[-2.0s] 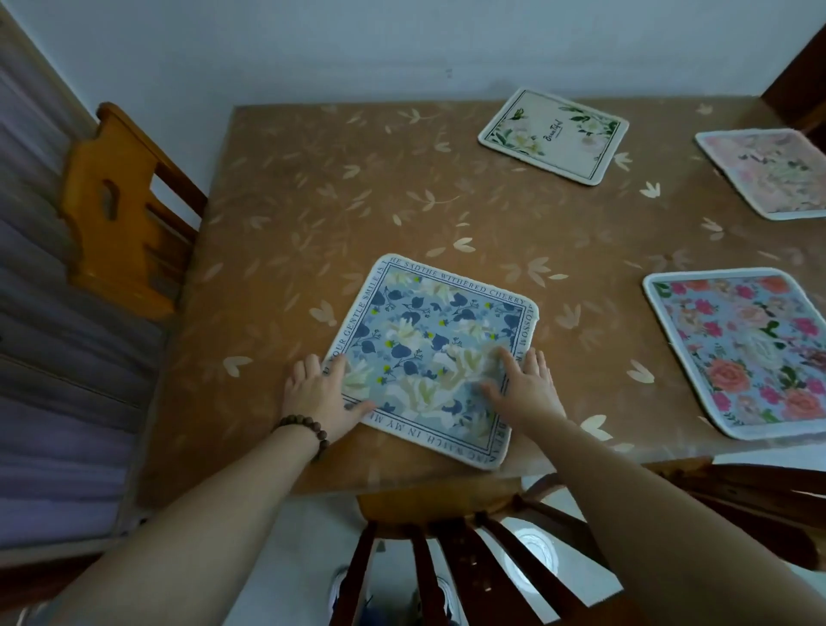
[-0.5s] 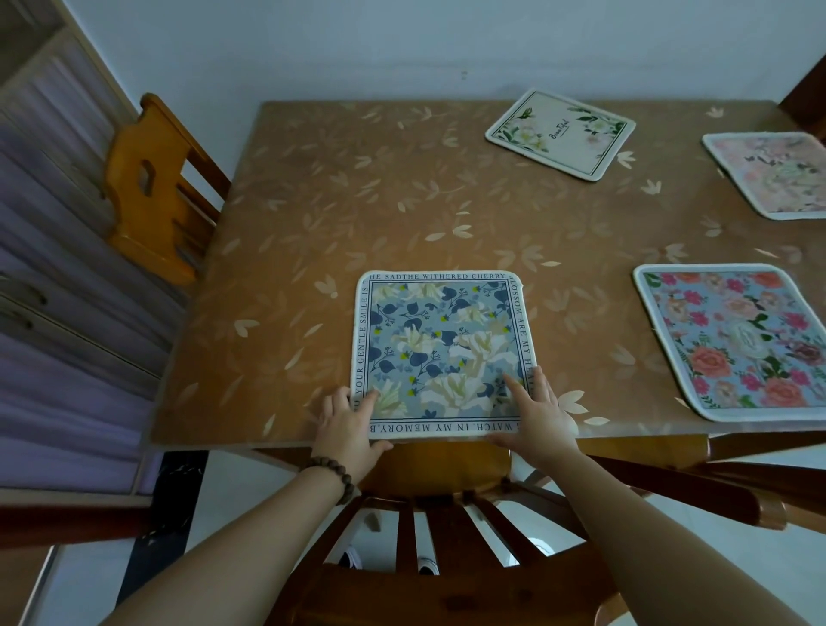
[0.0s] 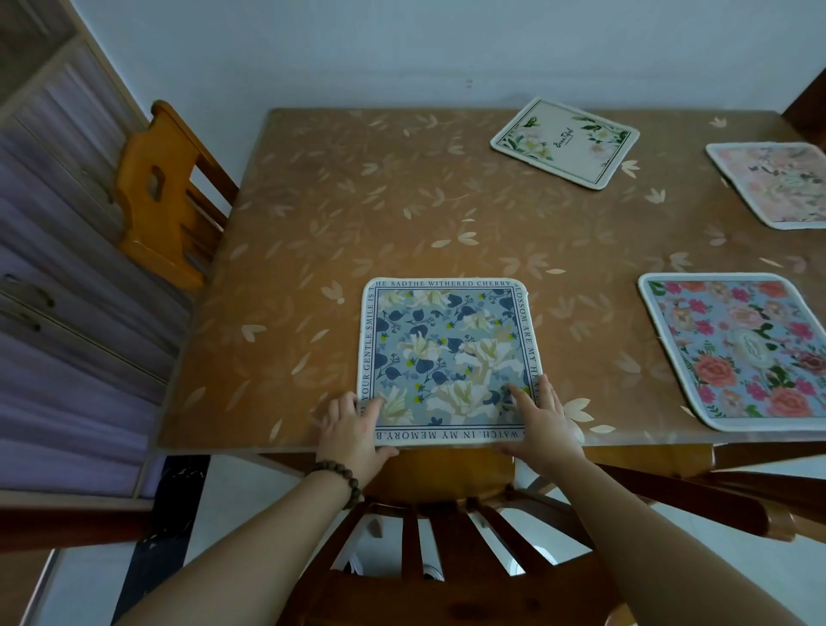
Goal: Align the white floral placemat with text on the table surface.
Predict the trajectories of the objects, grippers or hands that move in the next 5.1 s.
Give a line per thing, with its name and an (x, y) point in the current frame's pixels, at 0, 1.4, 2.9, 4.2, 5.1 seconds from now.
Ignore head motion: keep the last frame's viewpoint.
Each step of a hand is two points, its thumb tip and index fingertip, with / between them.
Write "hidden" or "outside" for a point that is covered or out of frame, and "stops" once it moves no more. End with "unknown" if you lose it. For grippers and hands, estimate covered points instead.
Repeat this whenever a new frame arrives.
blue floral placemat with lettered border: (448, 358) (464, 368) stops
left hand: (401, 442)/(383, 395) (38, 307)/(24, 271) (286, 101)/(306, 87) (368, 90)/(395, 86) (484, 122)/(513, 109)
right hand: (489, 440)/(511, 378) (151, 310)/(190, 279) (307, 139)/(335, 146) (344, 112)/(362, 125) (479, 129)/(504, 137)

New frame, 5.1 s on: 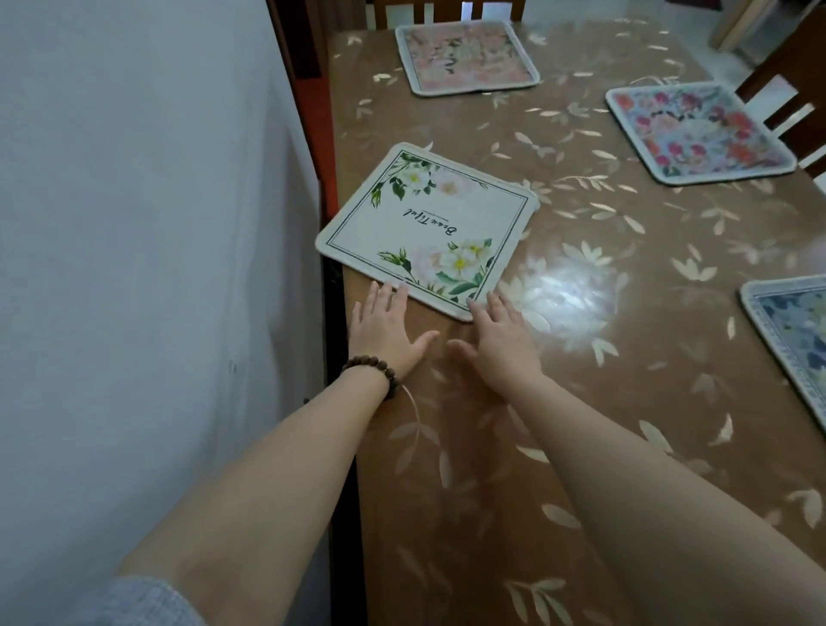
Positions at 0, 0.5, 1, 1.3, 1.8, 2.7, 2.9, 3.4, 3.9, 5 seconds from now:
white floral placemat with "Beautiful" text: (430, 225) (429, 224) (473, 305) (502, 385) (546, 488) (718, 584) (741, 604) (716, 582) (692, 554) (691, 542)
left hand: (435, 326)/(400, 278) (438, 303)/(416, 268) (464, 392)/(469, 361) (494, 496)/(502, 456) outside/(545, 581) outside outside outside outside (683, 600)/(629, 535)
right hand: (450, 336)/(471, 295) (474, 300)/(463, 277) (543, 415)/(520, 379) (594, 525)/(565, 478) outside/(621, 621) outside outside outside outside outside

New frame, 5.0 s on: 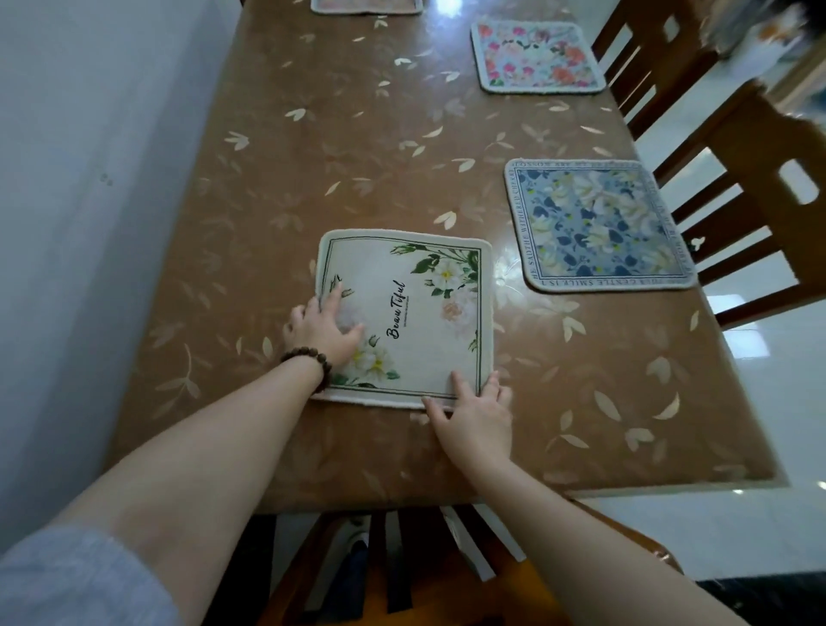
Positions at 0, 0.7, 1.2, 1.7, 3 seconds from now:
white floral placemat with "Beautiful" text: (403, 314) (408, 318) (407, 319) (404, 336) (406, 380)
left hand: (358, 321)/(337, 284) (398, 400)/(341, 360) (389, 401)/(344, 360) (344, 374)/(314, 322) (346, 430)/(323, 376)
right hand: (427, 394)/(456, 370) (443, 305)/(457, 271) (441, 292)/(446, 261) (458, 339)/(476, 309) (481, 422)/(484, 383)

